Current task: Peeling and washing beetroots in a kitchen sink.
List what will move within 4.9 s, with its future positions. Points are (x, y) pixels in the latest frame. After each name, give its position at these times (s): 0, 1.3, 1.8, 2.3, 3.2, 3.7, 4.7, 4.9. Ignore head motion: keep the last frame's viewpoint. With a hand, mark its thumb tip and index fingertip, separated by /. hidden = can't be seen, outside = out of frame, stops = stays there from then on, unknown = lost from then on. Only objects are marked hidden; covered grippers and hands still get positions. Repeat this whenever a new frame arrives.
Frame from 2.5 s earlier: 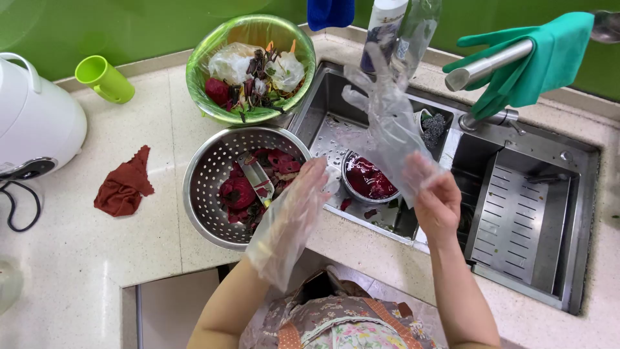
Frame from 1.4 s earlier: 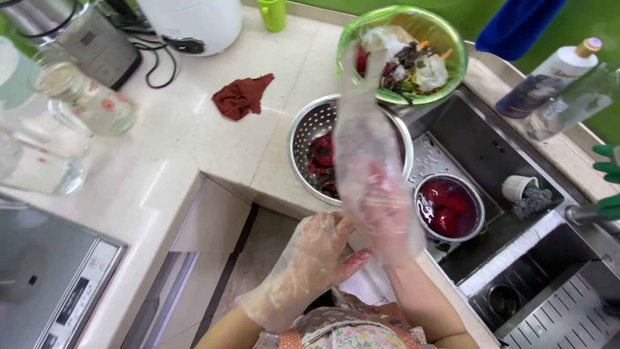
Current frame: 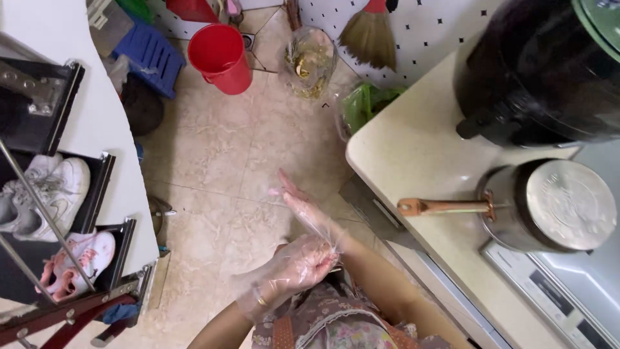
green plastic bag: (368, 105) (398, 67) (407, 64) (406, 72) (407, 70) (410, 69) (423, 63) hidden
whole round beetroot: hidden hidden hidden hidden hidden hidden (389, 167) (391, 294)
left hand: (329, 259)/(328, 256) (349, 90)/(356, 96) (401, 65)/(402, 63) (369, 100)/(368, 99) (378, 132)/(380, 139) (376, 133)/(375, 134) (401, 151)/(406, 182) (419, 283)/(397, 319)
right hand: (282, 201)/(271, 187) (352, 117)/(354, 115) (369, 115)/(372, 116) (360, 124)/(363, 122) (362, 113)/(364, 113) (370, 108)/(369, 111) (279, 225)/(290, 236) (277, 297)/(292, 314)

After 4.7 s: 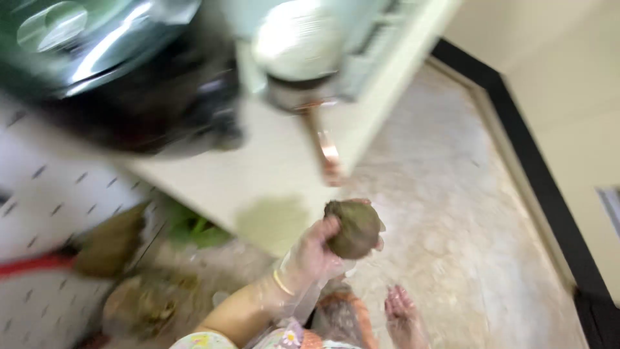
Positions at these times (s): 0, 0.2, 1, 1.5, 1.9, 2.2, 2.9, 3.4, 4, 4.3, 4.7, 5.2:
whole round beetroot: (353, 229) (504, 188) outside outside outside stops
left hand: (336, 225)/(364, 202) (484, 163)/(527, 177) outside outside outside outside outside outside outside outside outside outside
right hand: (394, 306)/(396, 284) (489, 288)/(490, 262) outside outside outside outside outside outside outside outside outside outside

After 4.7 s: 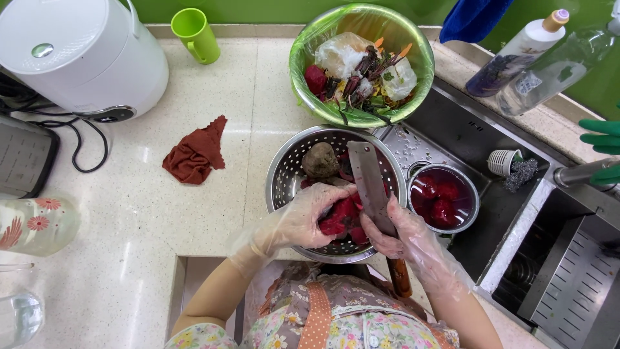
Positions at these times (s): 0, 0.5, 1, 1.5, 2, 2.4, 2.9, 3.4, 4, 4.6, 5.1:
wooden-handled cleaver knife: (378, 206) (382, 208) (402, 205) (398, 202) (389, 201) (388, 185) (341, 207) (339, 172) (362, 186) (324, 204) (323, 188)
whole round beetroot: (320, 160) (320, 160) (320, 160) (325, 160) (337, 167) (347, 198) (337, 182) (322, 182) (325, 179) (331, 181) (324, 178)
partly peeled beetroot piece: (339, 215) (329, 226) stops
left hand: (332, 232)/(355, 192) (348, 204)/(361, 177) (340, 195)/(342, 172) (312, 173)/(334, 141) (351, 198)/(334, 136) (328, 169)/(339, 176) (332, 175)/(329, 158) (332, 185)/(313, 164) (304, 167)/(317, 151) (318, 168)/(328, 157) (317, 172)/(304, 156)
right hand: (395, 198)/(364, 210) (401, 186)/(373, 204) (426, 182)/(378, 197) (412, 191)/(377, 189) (373, 222)/(365, 189) (376, 211)/(367, 183) (351, 238)/(363, 186) (347, 208)/(350, 179) (376, 187)/(359, 194) (342, 232)/(345, 184) (330, 217)/(340, 179)

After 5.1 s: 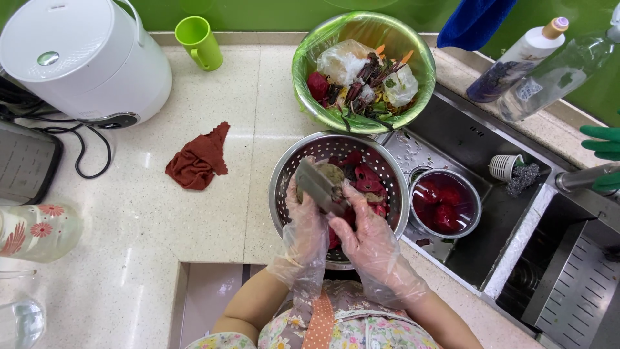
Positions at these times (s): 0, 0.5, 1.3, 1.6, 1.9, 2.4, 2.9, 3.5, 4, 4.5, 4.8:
wooden-handled cleaver knife: (327, 195) (332, 187) (325, 207) (330, 184) (361, 207) (329, 209) (338, 200) (333, 206) (327, 198) (331, 183) (332, 199)
whole round beetroot: (327, 184) (319, 193) (329, 197) (321, 199) (328, 201) (327, 197) (322, 207) (330, 191) (329, 189) (328, 197) (328, 200)
left hand: (321, 178)/(307, 161) (329, 189)/(316, 168) (330, 182)/(327, 170) (325, 182)/(323, 172) (314, 182)/(324, 176) (318, 197)/(313, 178) (332, 211)/(333, 185) (313, 168)/(322, 176) (341, 183)/(330, 173) (338, 199)/(327, 177) (323, 188)/(323, 179)
right hand: (333, 223)/(344, 185) (348, 216)/(344, 178) (340, 234)/(344, 184) (338, 215)/(341, 190) (367, 200)/(357, 193) (342, 236)/(349, 200) (347, 228)/(343, 196) (346, 232)/(359, 184) (332, 229)/(347, 188) (340, 220)/(350, 187) (354, 235)/(345, 197)

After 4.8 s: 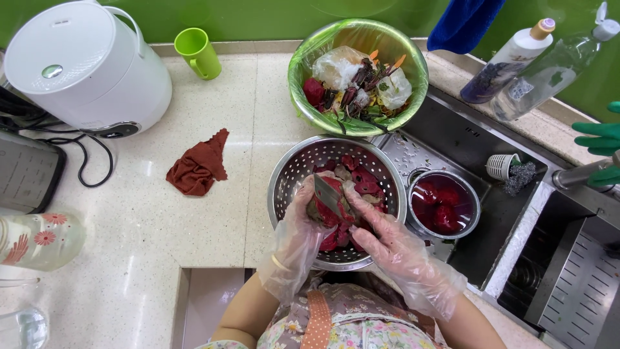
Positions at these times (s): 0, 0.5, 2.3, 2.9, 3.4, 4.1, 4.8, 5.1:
wooden-handled cleaver knife: (331, 201) (319, 203) hidden (329, 201) (317, 213) (318, 196) (352, 215) (310, 202)
whole round beetroot: (326, 202) (328, 197) hidden (309, 191) (321, 196) (314, 204) (319, 194) (322, 189)
left hand: (321, 190)/(322, 181) (310, 181)/(313, 173) unknown
right hand: (354, 236)/(344, 199) (341, 238)/(343, 189) (335, 208)/(336, 193) (330, 231)/(341, 193) (320, 244)/(339, 207) (325, 229)/(335, 198) (357, 207)/(351, 188) (326, 231)/(341, 187)

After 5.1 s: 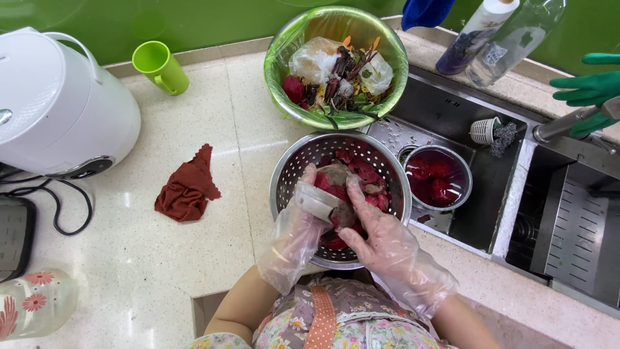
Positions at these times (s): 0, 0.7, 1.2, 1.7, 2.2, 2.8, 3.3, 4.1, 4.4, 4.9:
wooden-handled cleaver knife: (325, 206) (325, 193) (341, 189) (372, 205) (334, 218) (349, 194) (338, 200) (335, 189) (332, 193) (368, 203)
whole round beetroot: (333, 189) (331, 197) (333, 210) (330, 207) (335, 200) (337, 207) (337, 206) (335, 201) stops
left hand: (315, 170)/(329, 170) (318, 182)/(328, 165) (321, 192)/(330, 177) (319, 181)/(344, 170) (320, 187)/(341, 175) (328, 187)/(342, 176) (328, 191)/(344, 178) (329, 194)/(334, 176) (323, 187)/(331, 173) (323, 190)/(333, 170)
right hand: (348, 232)/(353, 184) (345, 226)/(347, 183) (355, 219)/(348, 185) (379, 193)/(362, 200) (344, 244)/(352, 195) (361, 226)/(357, 191) (351, 232)/(353, 198) (350, 222)/(352, 188) (353, 227)/(353, 185) (368, 203)/(355, 196)

